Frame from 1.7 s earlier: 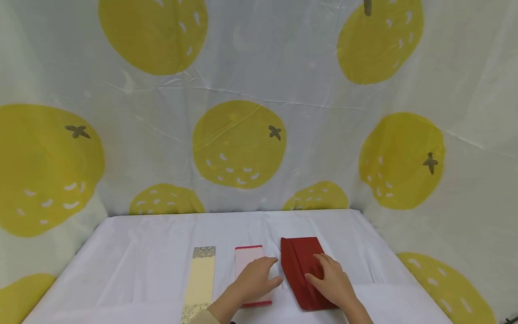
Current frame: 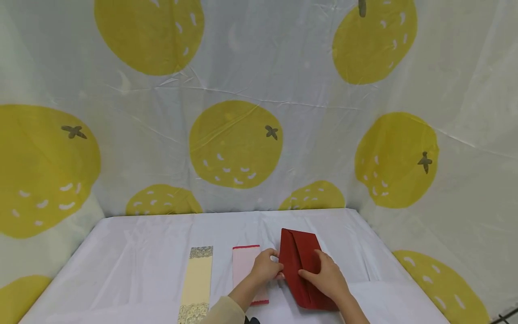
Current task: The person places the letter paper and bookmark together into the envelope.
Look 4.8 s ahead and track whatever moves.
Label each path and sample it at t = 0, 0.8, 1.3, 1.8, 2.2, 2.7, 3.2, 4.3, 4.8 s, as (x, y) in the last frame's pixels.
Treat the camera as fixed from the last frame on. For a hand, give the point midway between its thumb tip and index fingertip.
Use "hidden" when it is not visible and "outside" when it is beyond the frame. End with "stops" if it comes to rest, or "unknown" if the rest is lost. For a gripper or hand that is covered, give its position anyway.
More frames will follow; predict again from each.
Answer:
left hand: (288, 264) (286, 267) (284, 268) (287, 265) (291, 260) (284, 255) (258, 254) (238, 270) (239, 273)

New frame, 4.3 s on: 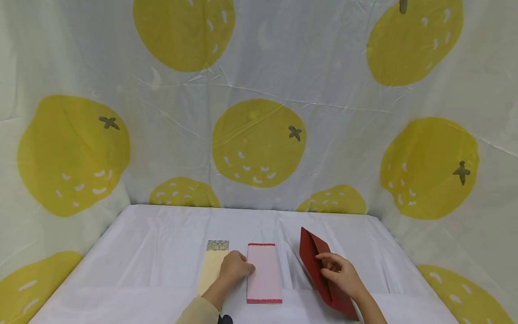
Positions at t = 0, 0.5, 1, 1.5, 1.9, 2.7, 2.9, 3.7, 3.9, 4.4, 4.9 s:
pink letter paper with red edges: (264, 273) (264, 274) (265, 273) (263, 270) (260, 268) (262, 265) (267, 263) (298, 265) (302, 265) (306, 266) (313, 269)
left hand: (253, 268) (253, 271) (253, 269) (254, 264) (253, 263) (253, 258) (257, 257) (288, 256) (291, 258) (296, 258) (306, 261)

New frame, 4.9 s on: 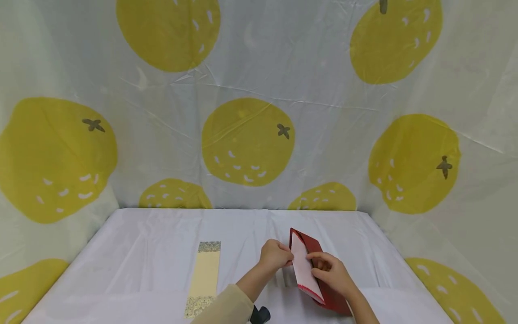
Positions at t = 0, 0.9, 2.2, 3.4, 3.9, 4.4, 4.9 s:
dark red envelope: (317, 271) (315, 271) (310, 272) (309, 274) stops
left hand: (297, 258) (299, 256) (308, 267) unknown

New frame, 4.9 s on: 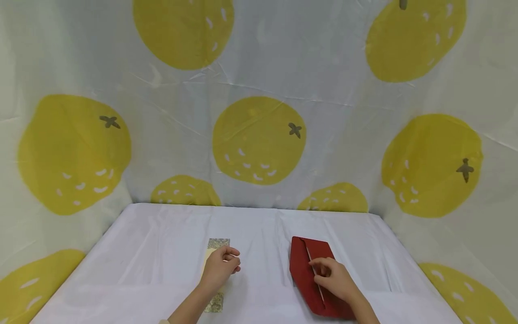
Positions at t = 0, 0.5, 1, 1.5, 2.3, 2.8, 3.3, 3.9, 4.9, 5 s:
cream bookmark with patterned ends: (214, 274) (214, 274) (214, 274) (215, 274) (217, 274) (218, 275) (218, 274) (216, 274) (250, 268) (258, 271)
left hand: (243, 259) (208, 266) (207, 271) (215, 274) (221, 269) (220, 268) (224, 267) (213, 262) (246, 256) (253, 257)

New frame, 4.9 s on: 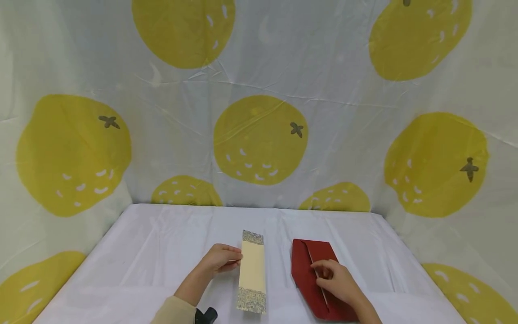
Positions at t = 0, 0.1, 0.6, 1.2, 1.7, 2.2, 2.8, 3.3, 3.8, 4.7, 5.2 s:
cream bookmark with patterned ends: (252, 270) (259, 272) (286, 276) (299, 279) (302, 276) (306, 279) (309, 280) (312, 280) (316, 281) stops
left hand: (248, 258) (255, 259) (281, 262) (293, 264) (295, 265) (298, 269) (304, 270) (310, 271) (315, 270) stops

